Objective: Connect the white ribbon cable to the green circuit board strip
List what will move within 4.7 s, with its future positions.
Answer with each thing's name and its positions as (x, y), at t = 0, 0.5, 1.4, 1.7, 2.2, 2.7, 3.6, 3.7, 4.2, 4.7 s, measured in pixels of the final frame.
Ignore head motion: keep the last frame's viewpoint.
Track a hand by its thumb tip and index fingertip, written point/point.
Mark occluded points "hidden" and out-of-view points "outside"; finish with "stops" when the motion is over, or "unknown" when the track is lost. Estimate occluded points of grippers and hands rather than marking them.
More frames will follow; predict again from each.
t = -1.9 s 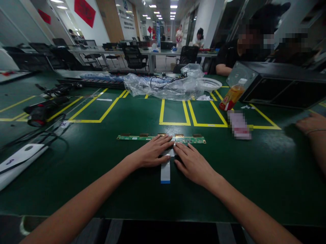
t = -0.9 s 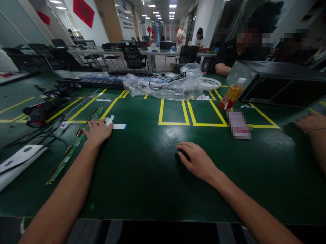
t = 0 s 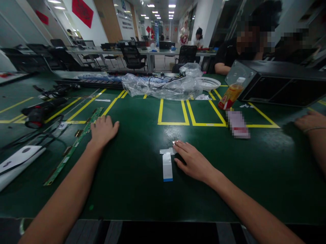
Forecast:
green circuit board strip: (78, 140) (82, 138) (160, 140) (160, 139) (122, 134) (76, 142) (75, 142) (75, 142) (80, 140) (140, 131)
white ribbon cable with blue tip: (168, 162) (167, 162) (164, 168) (165, 168) (150, 137) (116, 126) (167, 164) (166, 164) (166, 163) (164, 167)
left hand: (121, 121)/(112, 118) (112, 120)/(101, 123) (171, 157)/(176, 144) (170, 158)/(175, 144) (147, 133)/(146, 124) (112, 123)/(102, 121) (167, 154)/(171, 141) (155, 139)/(155, 129) (112, 123)/(106, 123) (159, 144)/(161, 132)
right hand: (176, 160)/(172, 146) (177, 159)/(173, 146) (174, 161)/(172, 148) (176, 160)/(172, 147) (180, 152)/(175, 146) (180, 152)/(175, 147) (176, 160)/(171, 146) (176, 160)/(171, 146) (176, 163)/(173, 147) (174, 166)/(169, 150)

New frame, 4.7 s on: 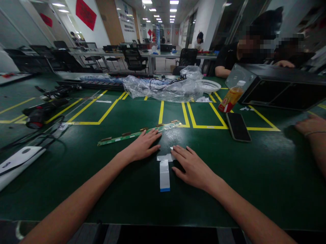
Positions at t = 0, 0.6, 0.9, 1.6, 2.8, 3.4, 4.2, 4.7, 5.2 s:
green circuit board strip: (141, 134) (161, 142) (161, 142) (161, 141) (161, 142) (88, 140) (86, 141) (86, 141) (96, 136)
white ribbon cable with blue tip: (165, 170) (161, 170) (163, 170) (163, 171) (164, 170) (120, 127) (165, 158) (169, 165) (168, 165)
left hand: (160, 146)/(161, 134) (172, 162)/(176, 146) (170, 159)/(176, 146) (168, 160)/(175, 147) (168, 165)/(178, 151) (119, 124)/(116, 122) (164, 153)/(170, 141) (125, 125)/(115, 120) (123, 125)/(116, 123)
right hand: (174, 169)/(169, 152) (171, 170)/(169, 151) (170, 170)/(171, 150) (174, 167)/(172, 150) (178, 157)/(173, 150) (180, 157)/(175, 152) (180, 157)/(173, 149) (179, 162)/(174, 148) (178, 163)/(174, 149)

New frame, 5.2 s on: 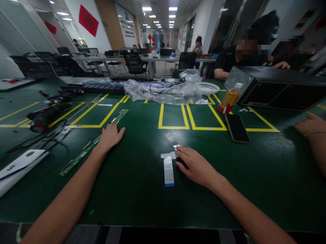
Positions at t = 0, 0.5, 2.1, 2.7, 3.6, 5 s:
green circuit board strip: (98, 138) (161, 143) hidden (86, 142) (88, 141) (159, 144)
white ribbon cable with blue tip: (169, 167) (164, 173) hidden (164, 167) (163, 166) (159, 173)
left hand: (125, 128)/(117, 126) (171, 165)/(177, 149) unknown
right hand: (179, 165)/(174, 151) (174, 168)/(170, 154) (182, 154)/(178, 151) (179, 161)/(175, 149) (178, 165)/(172, 152) (171, 171)/(169, 155)

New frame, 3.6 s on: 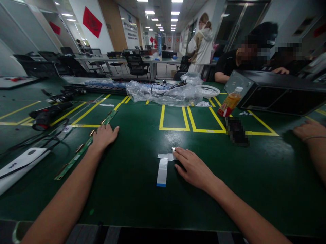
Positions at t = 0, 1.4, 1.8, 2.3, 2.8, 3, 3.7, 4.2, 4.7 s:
green circuit board strip: (90, 141) (160, 145) (162, 145) (161, 145) (160, 146) (160, 145) (92, 144) stops
white ribbon cable with blue tip: (164, 167) (159, 174) (156, 178) (158, 174) (163, 175) (163, 175) (127, 132) (156, 153) (166, 170)
left hand: (118, 126)/(109, 127) (168, 166)/(175, 150) (170, 165)/(176, 150) (170, 167)/(175, 150) (170, 167)/(175, 150) (170, 166)/(176, 152) (124, 128)/(119, 124) (155, 146)/(154, 135) (131, 131)/(124, 126)
right hand: (178, 166)/(172, 153) (171, 172)/(169, 157) (170, 175)/(168, 158) (172, 171)/(170, 156) (176, 169)/(171, 154) (177, 164)/(171, 153) (181, 159)/(176, 154) (179, 160)/(174, 154) (177, 165)/(172, 153)

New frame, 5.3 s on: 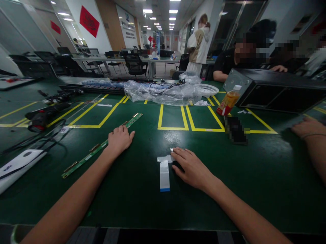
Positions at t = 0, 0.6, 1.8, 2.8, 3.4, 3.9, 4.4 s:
green circuit board strip: (106, 142) (117, 140) (158, 145) (92, 144) (91, 145) (91, 145) (94, 144)
white ribbon cable with blue tip: (165, 170) (165, 170) (160, 176) (123, 133) (136, 138) (164, 168) (162, 168)
left hand: (133, 131)/(124, 127) (145, 138)/(136, 130) (169, 170)/(173, 150) (122, 129)/(119, 125) (135, 134)/(131, 128) (152, 144)/(153, 134) (123, 129)/(112, 126)
right hand: (175, 167)/(170, 154) (175, 167)/(170, 155) (168, 170)/(168, 155) (178, 157)/(173, 153) (178, 157)/(173, 154) (175, 164)/(170, 153) (175, 166)/(170, 152)

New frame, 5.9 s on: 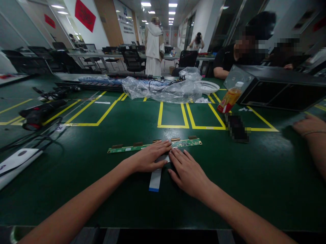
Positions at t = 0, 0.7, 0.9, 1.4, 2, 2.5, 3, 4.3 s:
green circuit board strip: (155, 146) (156, 145) (156, 145) (155, 145) (128, 140) (92, 143) (92, 142) (125, 137)
white ribbon cable with blue tip: (157, 173) (164, 172) (163, 172) (163, 172) (155, 143) (122, 128) (144, 139) (163, 169)
left hand: (167, 163)/(174, 148) (164, 162)/(174, 149) (163, 162)/(174, 149) (164, 160)/(173, 148) (152, 139)/(151, 130) (119, 126)/(113, 123) (142, 136)/(139, 126) (148, 139)/(144, 129)
right hand: (169, 170)/(168, 153) (170, 169)/(169, 151) (170, 169)/(169, 150) (172, 166)/(169, 152) (178, 157)/(173, 149) (179, 158)/(174, 150) (178, 158)/(174, 151) (175, 166)/(169, 153)

